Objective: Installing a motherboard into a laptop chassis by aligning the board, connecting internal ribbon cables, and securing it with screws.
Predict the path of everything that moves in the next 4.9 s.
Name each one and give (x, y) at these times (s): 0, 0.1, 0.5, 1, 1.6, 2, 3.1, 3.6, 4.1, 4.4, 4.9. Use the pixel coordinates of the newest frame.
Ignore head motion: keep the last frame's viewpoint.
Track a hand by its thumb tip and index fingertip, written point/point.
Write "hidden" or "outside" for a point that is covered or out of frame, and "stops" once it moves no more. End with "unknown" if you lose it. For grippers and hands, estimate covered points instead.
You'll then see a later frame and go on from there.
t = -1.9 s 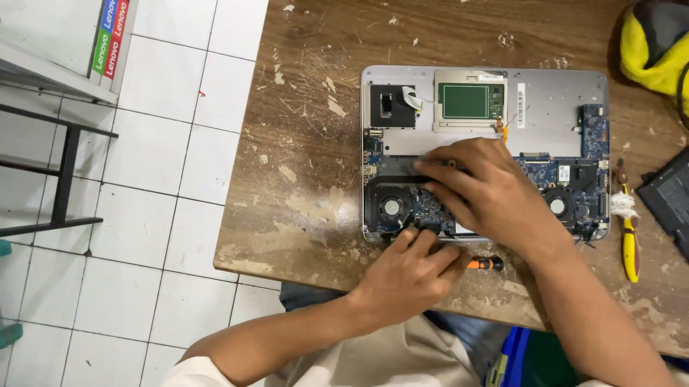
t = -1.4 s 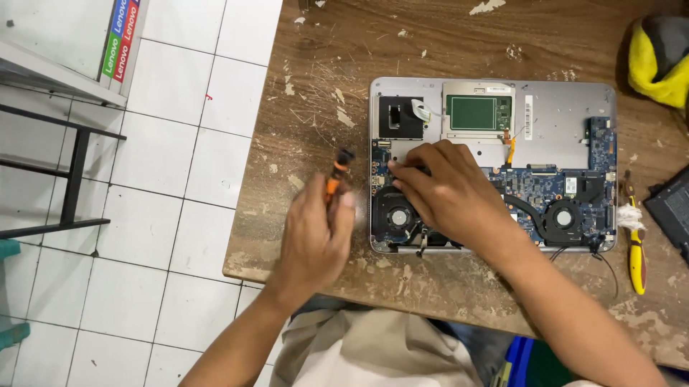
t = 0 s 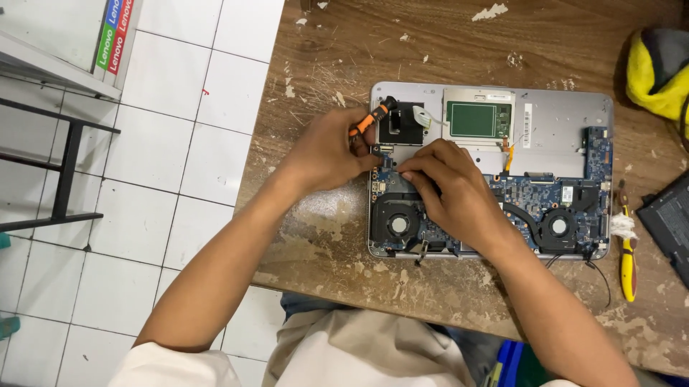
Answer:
orange and black screwdriver: (361, 127) (361, 130) (362, 134) (352, 134) (346, 134) (344, 133) (349, 131) (350, 132) (356, 146) (354, 165) (349, 198)
blue motherboard with fans: (498, 202) (499, 202) (498, 202) (499, 203) (469, 207) (469, 207) (470, 206) (472, 206) (472, 206) (474, 220) (524, 201)
left hand: (375, 163)/(375, 148) (373, 165)/(376, 148) (372, 162)/(375, 152) (364, 161)/(373, 149) (359, 162)/(373, 148) (362, 159)/(375, 145) (357, 162)/(372, 151) (370, 175)/(374, 147) (371, 205)/(367, 145) (385, 224)/(363, 159) (387, 221)/(358, 198)
right hand: (406, 171)/(401, 171) (408, 172)/(402, 171) (407, 171)/(401, 170) (403, 161)/(391, 158) (400, 162)/(387, 147) (400, 165)/(383, 147) (400, 159)/(388, 145) (397, 174)/(391, 147) (399, 177)/(392, 148) (405, 202)/(398, 163) (431, 238)/(418, 206)

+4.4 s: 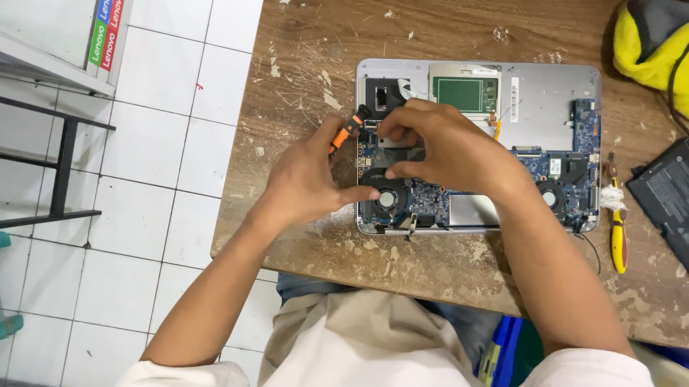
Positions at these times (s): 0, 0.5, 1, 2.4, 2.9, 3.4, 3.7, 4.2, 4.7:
orange and black screwdriver: (339, 139) (336, 173) (379, 245) (354, 239) (362, 242) (368, 242) (377, 242) (372, 228) (397, 121)
silver laptop chassis: (484, 130) (484, 130) (484, 130) (484, 130) (484, 130) (484, 130) (484, 130) (479, 133) (480, 114)
blue motherboard with fans: (463, 193) (511, 172) (482, 180) (482, 180) (482, 180) (496, 178) (496, 178) (500, 173) (455, 154)
left hand: (372, 198)/(349, 135) (375, 196)/(347, 175) (385, 252)/(397, 232) (368, 231)/(377, 233) (372, 240)/(375, 216) (368, 233)/(378, 219) (383, 235)/(384, 212) (371, 227)/(380, 203) (427, 125)/(410, 126)
right hand: (393, 176)/(385, 138) (420, 211)/(405, 179) (417, 245)/(411, 249) (422, 221)/(421, 224) (413, 235)/(415, 233) (419, 211)/(411, 190) (416, 210)/(410, 192) (429, 234)/(418, 192) (469, 175)/(464, 163)

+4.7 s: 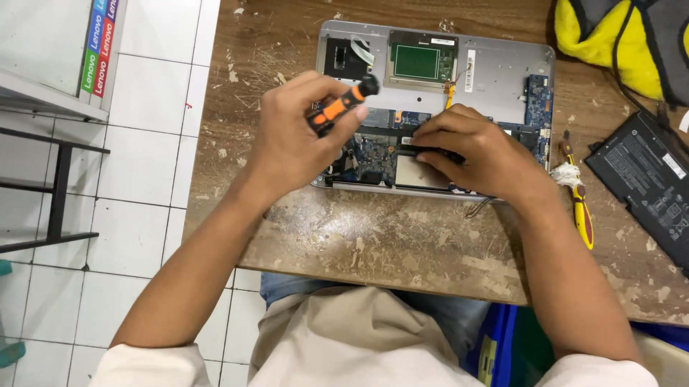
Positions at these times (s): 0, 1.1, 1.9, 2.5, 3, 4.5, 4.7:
orange and black screwdriver: (335, 110) (390, 118) (408, 145) (413, 147) (408, 145) (480, 142) (471, 128)
silver laptop chassis: (434, 103) (423, 90) (422, 90) (424, 91) (421, 92) (428, 88) (428, 88)
blue motherboard with fans: (409, 142) (420, 132) (434, 128) (435, 130) (429, 132) (445, 154) (445, 154)
left hand: (363, 111)/(349, 114) (390, 152)/(404, 110) (418, 168)/(427, 120) (431, 168)/(431, 120) (430, 167)/(423, 123) (453, 149)/(480, 130) (464, 139)/(492, 109)
right hand: (419, 160)/(412, 148) (455, 171)/(445, 131) (491, 156)/(489, 139) (519, 137)/(525, 117) (512, 151)/(521, 142) (461, 148)/(474, 146) (478, 135)/(482, 132)

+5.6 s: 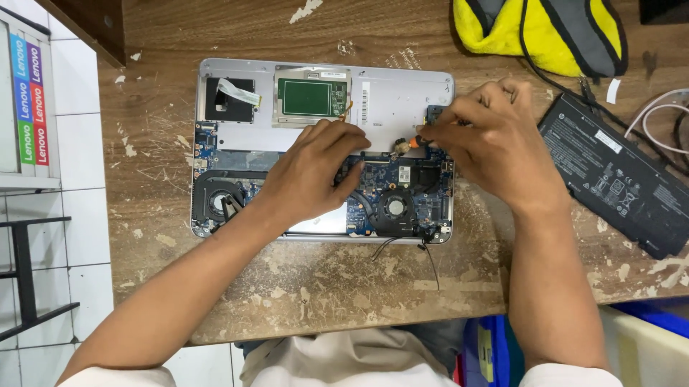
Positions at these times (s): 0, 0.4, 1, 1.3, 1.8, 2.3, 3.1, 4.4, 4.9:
orange and black screwdriver: (418, 142) (418, 137) (414, 139) (420, 131) (474, 127) (482, 166) (467, 219) stops
left hand: (363, 163)/(369, 145) (362, 162)/(366, 142) (389, 165)/(371, 148) (388, 148)/(370, 147) (382, 148)/(375, 149) (380, 150)/(370, 153) (361, 158)/(365, 157) (357, 174)/(360, 171) (359, 173)/(363, 167)
right hand: (428, 147)/(421, 133) (432, 148)/(421, 124) (426, 148)/(416, 129) (430, 142)/(419, 122) (474, 142)/(464, 131) (471, 165)/(479, 169) (401, 151)/(395, 147) (376, 162)/(370, 155) (380, 163)/(370, 160)

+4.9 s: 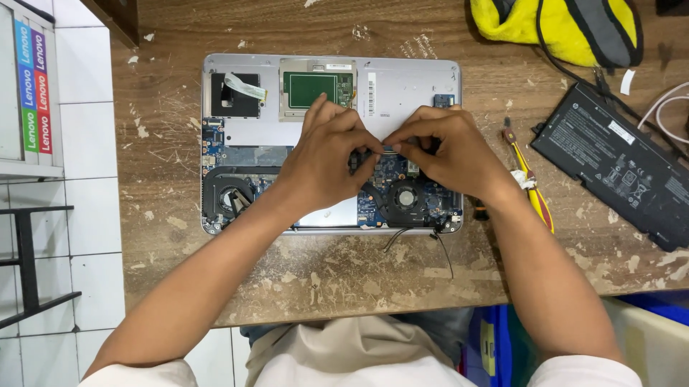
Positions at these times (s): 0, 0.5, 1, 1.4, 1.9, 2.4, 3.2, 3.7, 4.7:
silver laptop chassis: (300, 133) (300, 133) (300, 133) (300, 133) (300, 133) (300, 133) (300, 133) (330, 130) (337, 117)
blue motherboard with fans: (374, 183) (374, 183) (374, 183) (374, 183) (374, 183) (374, 183) (374, 183) (362, 182) (333, 160)
left hand: (374, 159)/(377, 154) (368, 155)/(376, 149) (368, 155)/(375, 150) (371, 156)/(375, 151) (372, 154)/(374, 152) (371, 154)/(374, 150) (375, 158)/(384, 153) (365, 245)/(379, 154) (345, 193)/(340, 186)
right hand: (396, 149)/(386, 146) (401, 149)/(389, 150) (406, 155)/(395, 151) (396, 156)/(389, 152) (394, 156)/(388, 152) (393, 151)/(388, 149) (390, 151)/(388, 144) (388, 146)/(388, 142) (376, 201)/(372, 195)

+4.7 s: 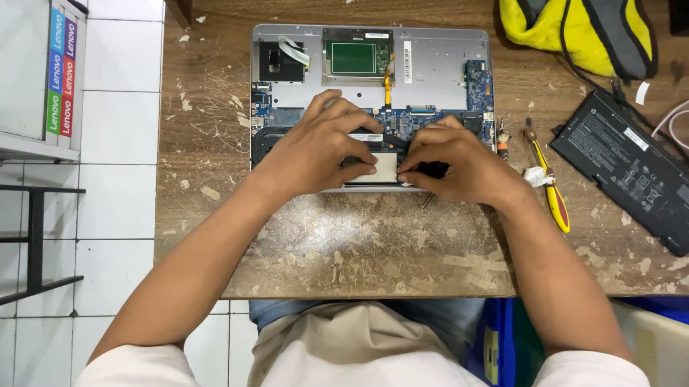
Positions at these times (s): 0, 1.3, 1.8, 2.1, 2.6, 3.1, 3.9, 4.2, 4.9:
left hand: (374, 174)/(370, 167) (393, 173)/(389, 176) (393, 174)/(394, 175) (390, 173)/(393, 173) (388, 193)/(387, 188) stops
right hand: (404, 182)/(401, 176) (413, 189)/(412, 183) (414, 189)/(412, 180) (414, 190)/(413, 180) (414, 185)/(413, 178) (414, 186)/(410, 180) (410, 187)/(415, 187) (408, 186)/(414, 184) (411, 182)/(410, 176)

